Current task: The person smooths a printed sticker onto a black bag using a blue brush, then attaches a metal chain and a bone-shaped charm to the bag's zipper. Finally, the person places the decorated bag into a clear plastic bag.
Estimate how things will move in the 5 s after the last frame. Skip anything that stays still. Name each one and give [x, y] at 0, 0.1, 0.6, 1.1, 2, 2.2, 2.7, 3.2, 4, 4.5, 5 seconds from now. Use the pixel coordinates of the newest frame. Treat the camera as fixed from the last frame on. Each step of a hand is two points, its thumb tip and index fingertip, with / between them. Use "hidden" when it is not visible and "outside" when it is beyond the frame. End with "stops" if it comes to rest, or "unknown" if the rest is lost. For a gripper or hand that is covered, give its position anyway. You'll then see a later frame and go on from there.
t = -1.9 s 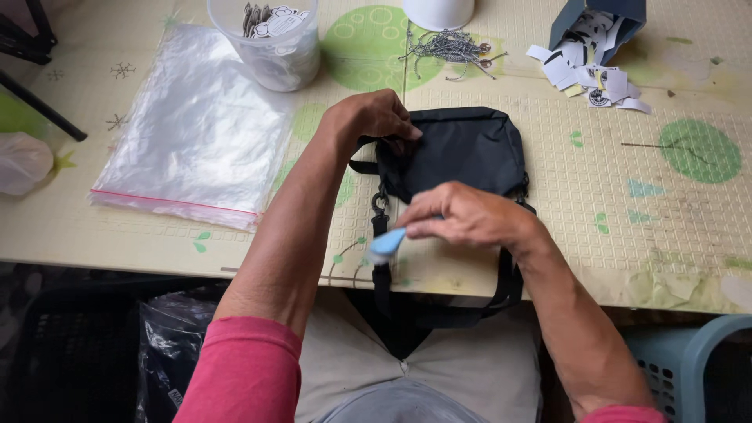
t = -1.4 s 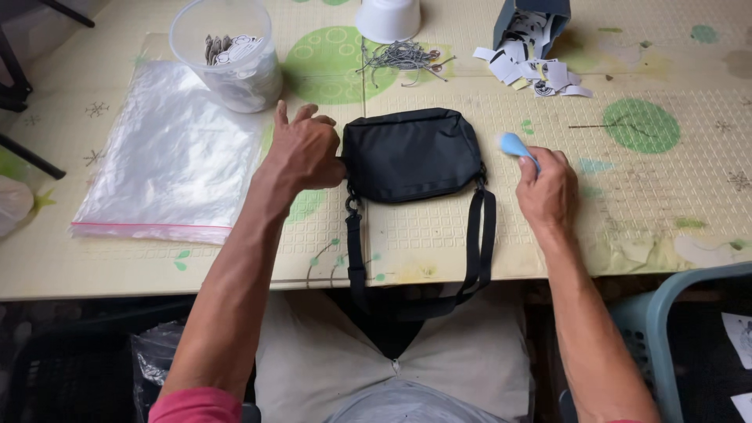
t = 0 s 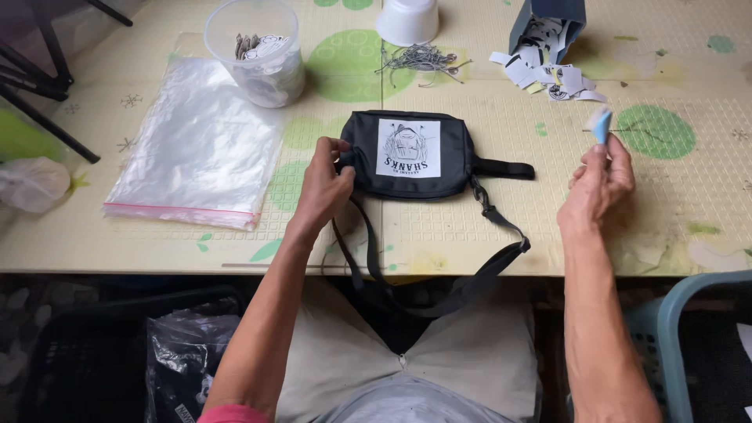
blue brush: [600, 134] [584, 122] [365, 112] [376, 115] [367, 144] [377, 151] [389, 117] [375, 120] [398, 116] [478, 108] [458, 109]
left hand: [348, 171]/[346, 147] [341, 167]/[338, 142] [344, 156]/[342, 158] [347, 140]/[340, 137] [337, 135]/[333, 133] [339, 136]/[337, 132] [339, 138]/[352, 129] [341, 145]/[355, 131] stops
right hand: [599, 150]/[603, 134] [583, 140]/[586, 123] [368, 116]/[362, 102] [379, 119]/[377, 109] [373, 147]/[367, 151] [388, 147]/[375, 153] [397, 120]/[385, 110] [381, 122]/[372, 118] [403, 122]/[393, 117] [512, 111]/[502, 120] [464, 111]/[457, 103]

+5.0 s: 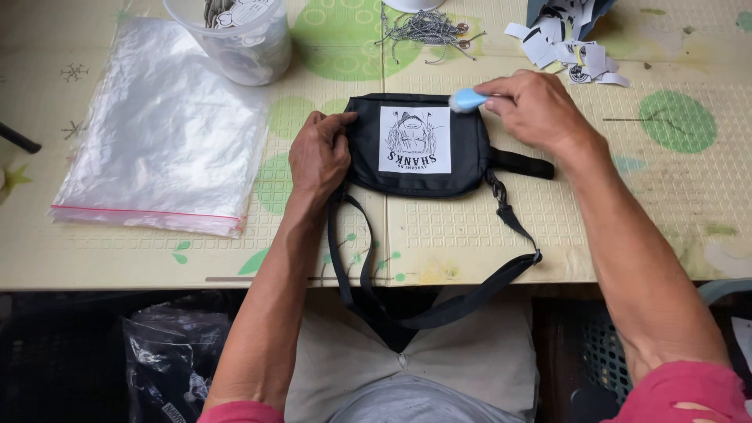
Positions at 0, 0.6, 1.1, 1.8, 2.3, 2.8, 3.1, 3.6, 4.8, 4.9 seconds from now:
blue brush: [479, 99] [436, 139] [425, 168] [383, 172] [482, 195] [439, 178] [549, 180] [541, 207] [470, 207] [450, 200]
left hand: [338, 134]/[354, 115] [337, 136]/[354, 117] [337, 137]/[354, 116] [338, 137]/[355, 117] [340, 138]/[357, 119] [339, 136]/[357, 120] [341, 136]/[359, 121] [396, 197]/[395, 181] [387, 148]/[371, 158] [387, 147]/[371, 156]
right hand: [487, 103]/[477, 90] [444, 138]/[425, 133] [434, 163]/[417, 162] [391, 165]/[369, 163] [493, 200]/[481, 200] [449, 187]/[437, 180] [557, 202]/[552, 175] [551, 227]/[552, 195] [490, 229]/[473, 201] [465, 221]/[449, 196]

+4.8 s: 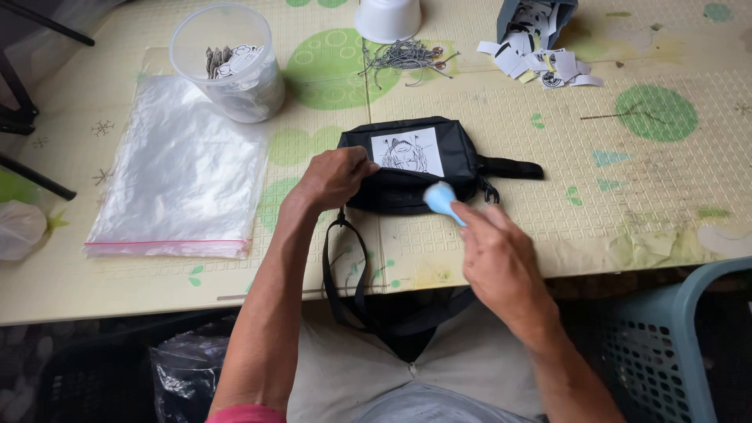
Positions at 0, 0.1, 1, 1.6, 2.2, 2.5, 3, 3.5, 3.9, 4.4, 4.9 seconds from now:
blue brush: [451, 209] [433, 205] [466, 215] [466, 208] [486, 195] [474, 207] [465, 210] [520, 170] stops
left hand: [374, 164]/[362, 174] [375, 162]/[362, 173] [374, 175]/[362, 182] [449, 208]/[424, 181] [444, 213]/[425, 178] [432, 189]/[425, 178] [426, 187]/[425, 176] [441, 186]/[428, 178] [446, 202]/[462, 181] [459, 197]/[462, 187] [465, 198]/[459, 192]
right hand: [471, 228]/[454, 203] [448, 223]/[433, 201] [496, 246]/[469, 222] [490, 233]/[471, 215] [503, 217]/[490, 194] [487, 227]/[472, 204] [479, 227]/[463, 204] [525, 183]/[521, 158] [523, 186]/[516, 163] stops

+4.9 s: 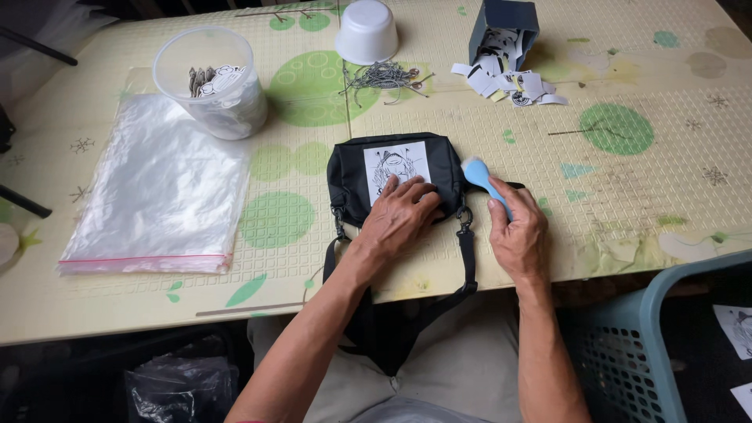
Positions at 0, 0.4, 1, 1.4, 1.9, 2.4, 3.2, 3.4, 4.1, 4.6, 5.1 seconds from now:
blue brush: [490, 187] [489, 188] [490, 187] [492, 188] [452, 150] [446, 142] [479, 187] [515, 151] [515, 177] [473, 175] [483, 192]
left hand: [442, 210]/[436, 205] [440, 209]/[433, 205] [439, 206]/[431, 204] [437, 205]/[428, 203] [433, 213]/[426, 210] [437, 213]/[433, 185] [435, 214]/[434, 179] [446, 205]/[434, 181] [443, 165]/[449, 168] [437, 150]/[442, 171] [424, 144]/[437, 159]
right hand: [493, 199]/[488, 177] [493, 201]/[488, 178] [493, 200]/[488, 177] [494, 200]/[489, 178] [468, 168]/[451, 153] [456, 146]/[442, 142] [496, 199]/[481, 190] [516, 165]/[506, 142] [515, 193]/[513, 169] [477, 183]/[466, 170] [496, 197]/[480, 190]

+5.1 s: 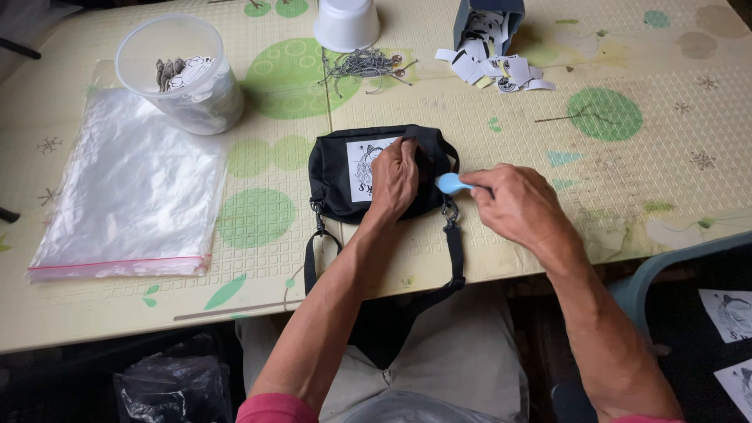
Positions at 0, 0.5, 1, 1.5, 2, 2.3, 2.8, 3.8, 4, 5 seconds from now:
blue brush: [463, 184] [459, 182] [459, 184] [467, 221] [466, 192] [466, 186] [522, 194] [529, 201] stops
left hand: [404, 135]/[419, 150] [398, 135]/[413, 146] [384, 138]/[396, 150] [427, 138]/[422, 163] [440, 175]/[428, 168] [446, 173]/[436, 161] [416, 218]/[415, 194] [361, 174]/[362, 180] [361, 170]/[360, 179] [357, 171]/[352, 177]
right hand: [478, 189]/[462, 181] [469, 183]/[450, 176] [473, 197]/[454, 186] [484, 218]/[459, 209] [462, 219]/[471, 189] [481, 207]/[470, 186] [529, 209]/[532, 189] [466, 202]/[468, 190] [440, 200]/[442, 192] [312, 206]/[314, 203]

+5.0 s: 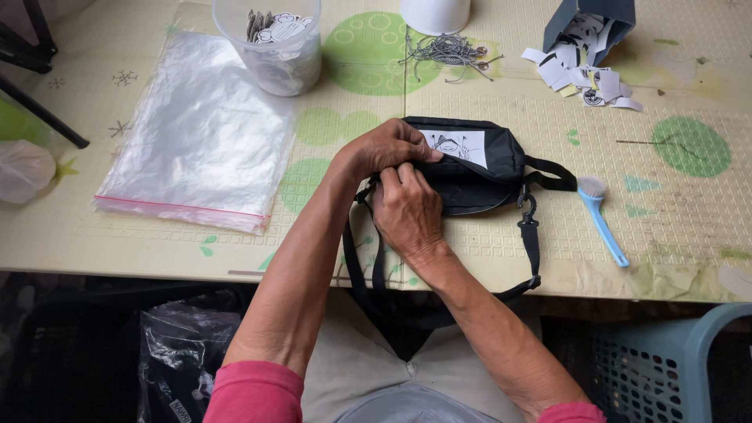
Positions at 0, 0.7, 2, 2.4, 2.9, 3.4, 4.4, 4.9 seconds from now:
left hand: [434, 160]/[426, 165] [436, 162]/[421, 167] [466, 215]/[446, 186] [462, 186]/[457, 183] [463, 187]/[457, 181] [479, 209]/[473, 185] stops
right hand: [381, 186]/[384, 184] [382, 188]/[389, 185] [516, 219]/[518, 218] [503, 216]/[521, 212] [485, 193]/[521, 167] [503, 176]/[512, 163] [498, 188]/[506, 164] [516, 190]/[514, 162]

